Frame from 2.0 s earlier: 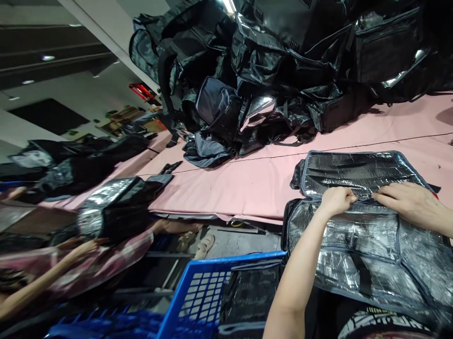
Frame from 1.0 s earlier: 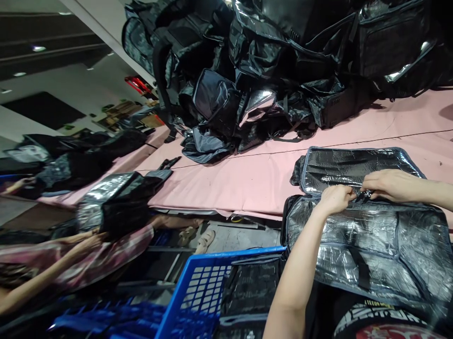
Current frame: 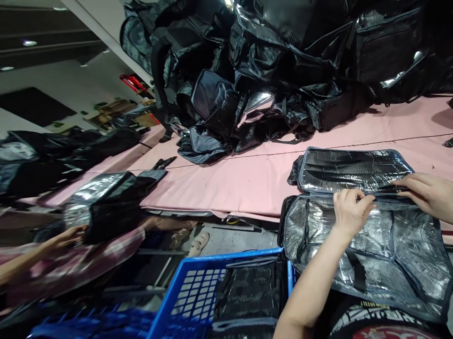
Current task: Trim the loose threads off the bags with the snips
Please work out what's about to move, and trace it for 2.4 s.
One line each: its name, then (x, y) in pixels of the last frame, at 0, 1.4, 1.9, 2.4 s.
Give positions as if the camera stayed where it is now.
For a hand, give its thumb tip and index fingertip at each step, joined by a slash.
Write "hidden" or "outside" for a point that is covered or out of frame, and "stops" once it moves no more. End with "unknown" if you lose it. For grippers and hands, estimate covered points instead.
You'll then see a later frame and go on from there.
black bag with foil and gray lining: (365, 229) (360, 226) (364, 230) (359, 238)
red-handled thread snips: (398, 189) hidden hidden (387, 229)
left hand: (373, 203)/(369, 199) (289, 207)/(292, 204) (318, 195)/(316, 200) unknown

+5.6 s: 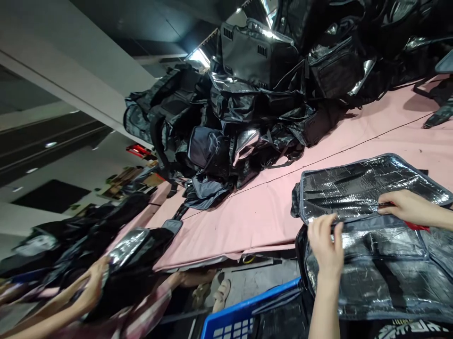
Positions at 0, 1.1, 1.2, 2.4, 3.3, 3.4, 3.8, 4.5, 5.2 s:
black bag with foil and gray lining: (375, 240) (382, 241) (382, 242) (381, 239) (384, 238) (385, 237) (385, 237) (380, 233) (383, 236)
red-handled thread snips: (411, 223) (418, 202) (418, 200) (420, 193) (446, 184) (443, 187) (439, 188) (414, 234) (414, 237)
left hand: (335, 223)/(334, 217) (355, 211)/(357, 214) (355, 212)/(357, 214) (353, 208)/(357, 212) (376, 213)/(380, 217) (377, 213)/(379, 217) (379, 216)/(381, 221) (362, 225)/(371, 223) (376, 214)/(380, 234)
right hand: (377, 208)/(386, 212) (399, 204)/(386, 208) (395, 203)/(385, 208) (398, 203)/(388, 202) (408, 197)/(399, 198) (411, 198)/(399, 202) (402, 199)/(396, 201) (391, 212)/(411, 227) (393, 226)/(394, 225)

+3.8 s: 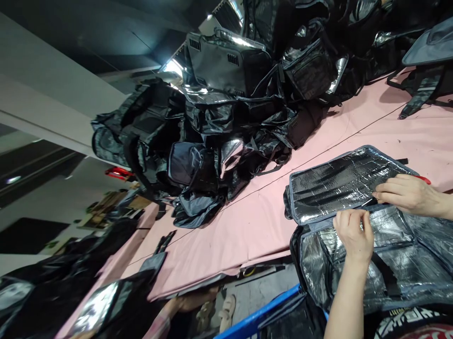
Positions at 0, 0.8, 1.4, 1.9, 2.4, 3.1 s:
red-handled thread snips: (414, 182) (397, 228) (398, 231) (397, 228) (398, 227) (388, 228)
left hand: (363, 215)/(367, 219) (348, 226)/(356, 224) (359, 215)/(366, 232) (359, 216)/(366, 236) stops
right hand: (382, 196)/(378, 198) (373, 210)/(395, 221) (378, 224)/(380, 220) (387, 229)/(390, 223) (390, 229)/(394, 225) (381, 231)/(380, 227)

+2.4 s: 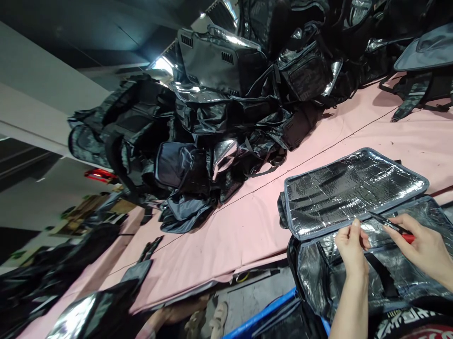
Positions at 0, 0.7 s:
red-handled thread snips: (395, 228) (385, 229)
right hand: (387, 230)/(390, 226) (378, 233)/(377, 228)

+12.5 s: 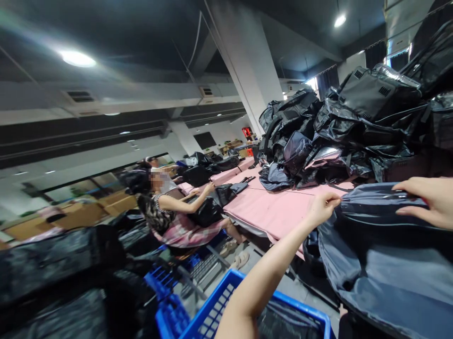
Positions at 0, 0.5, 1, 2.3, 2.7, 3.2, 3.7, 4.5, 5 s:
black bag with foil and gray lining: (389, 259) (387, 257) (388, 260) (413, 262) (416, 261) (415, 264) (412, 267) (420, 265) (424, 268)
red-handled thread snips: hidden (408, 195) (376, 201) outside (437, 199) (433, 201) (410, 200) outside (439, 207)
left hand: (340, 201)/(342, 202) (356, 209)/(358, 209) (355, 207)/(358, 211) (401, 203)/(400, 205) (399, 201)/(398, 205) (398, 204)/(398, 209) (390, 207)/(402, 208) (414, 214)/(407, 212) (413, 212)/(410, 215)
right hand: (402, 207)/(397, 192) (385, 193)/(384, 185) (381, 195)/(374, 199) (430, 202)/(439, 209) (444, 200)/(430, 194) (450, 200)/(436, 201) (416, 199)/(412, 198) outside (452, 203)/(439, 202)

